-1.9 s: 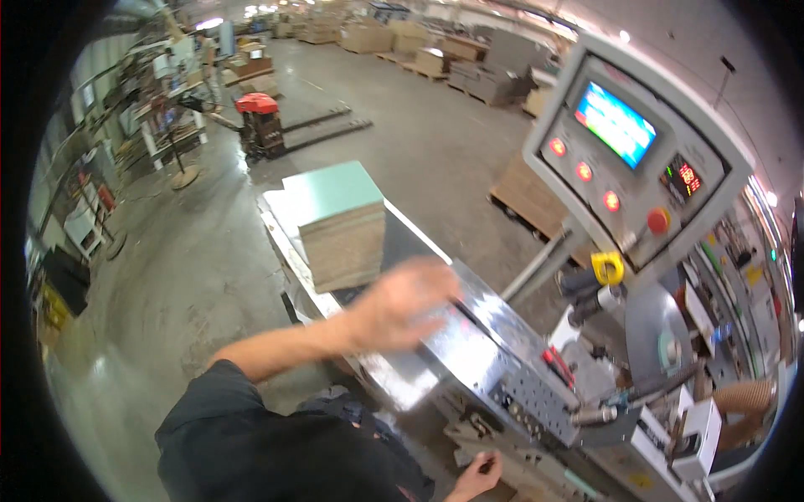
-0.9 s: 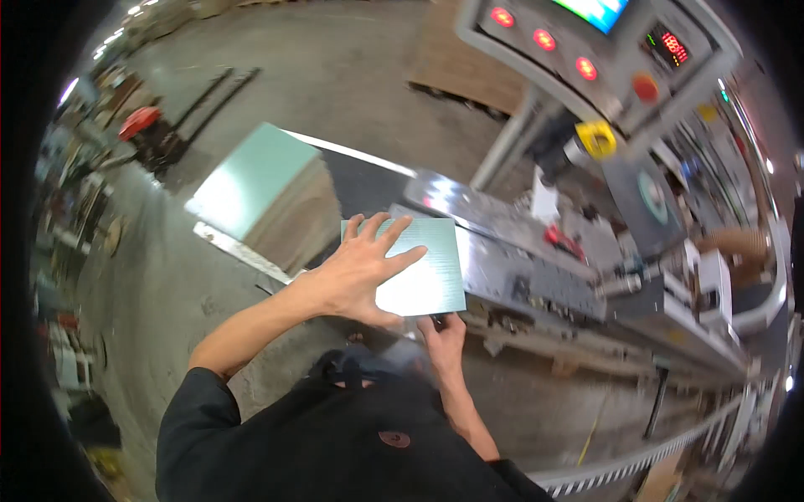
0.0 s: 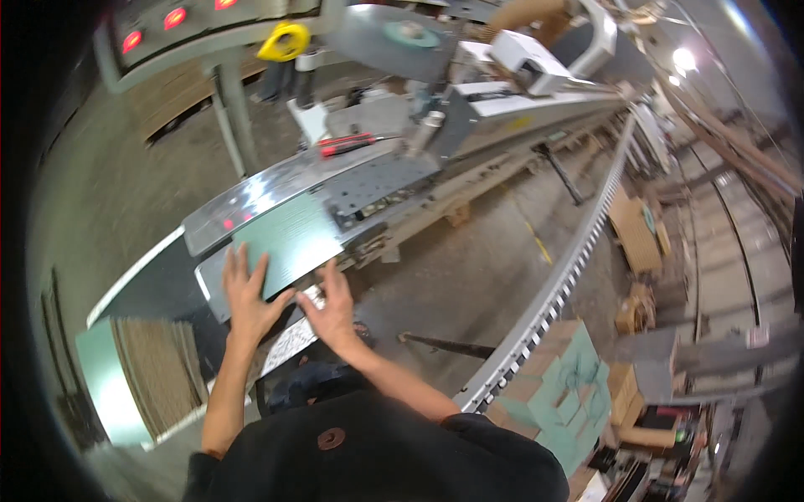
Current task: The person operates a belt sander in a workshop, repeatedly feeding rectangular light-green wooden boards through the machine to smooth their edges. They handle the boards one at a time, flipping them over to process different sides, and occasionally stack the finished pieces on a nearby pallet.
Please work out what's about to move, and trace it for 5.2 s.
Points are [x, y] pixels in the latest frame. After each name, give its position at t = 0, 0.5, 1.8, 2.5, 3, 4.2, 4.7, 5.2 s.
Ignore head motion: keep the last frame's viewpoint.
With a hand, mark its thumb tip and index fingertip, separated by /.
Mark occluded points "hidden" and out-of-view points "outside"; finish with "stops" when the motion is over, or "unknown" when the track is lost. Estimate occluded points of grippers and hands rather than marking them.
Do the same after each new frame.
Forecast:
light-green wooden board: [286, 241] [286, 244] [325, 226] [419, 203] [472, 179] hidden hidden hidden
light-green wooden board: [111, 383] [111, 383] [111, 383] [111, 383] [111, 383] [113, 397] [238, 297] [294, 243]
left hand: [288, 292]/[265, 256] [266, 296]/[253, 269] [310, 275]/[297, 247] [402, 225]/[394, 204] [326, 278]/[311, 252] [137, 424]/[121, 444] [234, 338]/[194, 322] [292, 303]/[262, 268]
right hand: [299, 296]/[335, 254] [285, 292]/[335, 258] [323, 272]/[375, 233] [409, 222]/[446, 194] [419, 242]/[426, 227] [136, 336]/[115, 315] [302, 284]/[302, 263] [345, 270]/[368, 245]

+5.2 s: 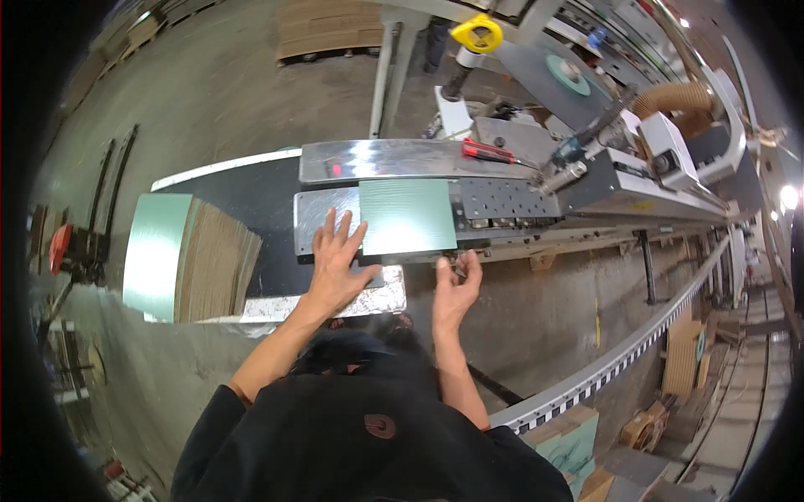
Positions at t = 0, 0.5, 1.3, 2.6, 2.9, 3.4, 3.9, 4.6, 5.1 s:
light-green wooden board: [407, 217] [409, 213] [487, 214] hidden hidden hidden hidden hidden hidden
light-green wooden board: [156, 255] [156, 255] [156, 255] [156, 255] [163, 251] [261, 239] [388, 223] [389, 211] [391, 213]
left hand: [375, 268]/[365, 224] [362, 252]/[367, 228] [452, 251]/[455, 226] [170, 313]/[148, 323] [172, 302]/[155, 302] [263, 292]/[209, 271] [369, 266]/[352, 226] [351, 248]/[347, 219] [349, 248]/[347, 221]
right hand: [439, 264]/[469, 251] [377, 266]/[423, 248] [458, 258]/[501, 242] [220, 202]/[221, 152] [194, 218]/[198, 179] [316, 232]/[326, 210] [419, 241]/[439, 230] [360, 266]/[401, 248] [360, 267]/[398, 247]

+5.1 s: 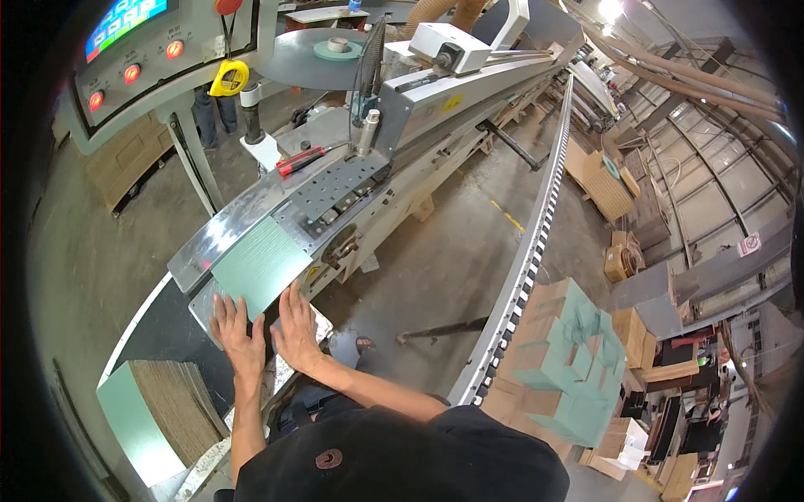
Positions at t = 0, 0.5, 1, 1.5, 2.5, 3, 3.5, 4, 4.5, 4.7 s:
light-green wooden board: [261, 266] [272, 254] [316, 230] [379, 193] hidden hidden hidden hidden hidden hidden
light-green wooden board: [136, 425] [136, 425] [136, 425] [136, 425] [143, 428] [145, 442] [190, 319] [269, 272] [265, 263] [267, 259]
left hand: [256, 318]/[238, 299] [268, 306]/[252, 285] [312, 267]/[295, 245] [365, 222]/[351, 205] [178, 465]/[178, 480] [184, 476]/[170, 490] [229, 377]/[175, 381] [279, 320]/[245, 299] [267, 310]/[242, 294] [263, 311]/[244, 292]
right hand: [275, 326]/[287, 287] [286, 313]/[300, 275] [326, 274]/[341, 236] [373, 222]/[391, 188] [140, 370]/[122, 343] [152, 390]/[135, 363] [239, 289]/[232, 252] [306, 271]/[313, 249] [288, 315]/[301, 277] [281, 316]/[297, 279]

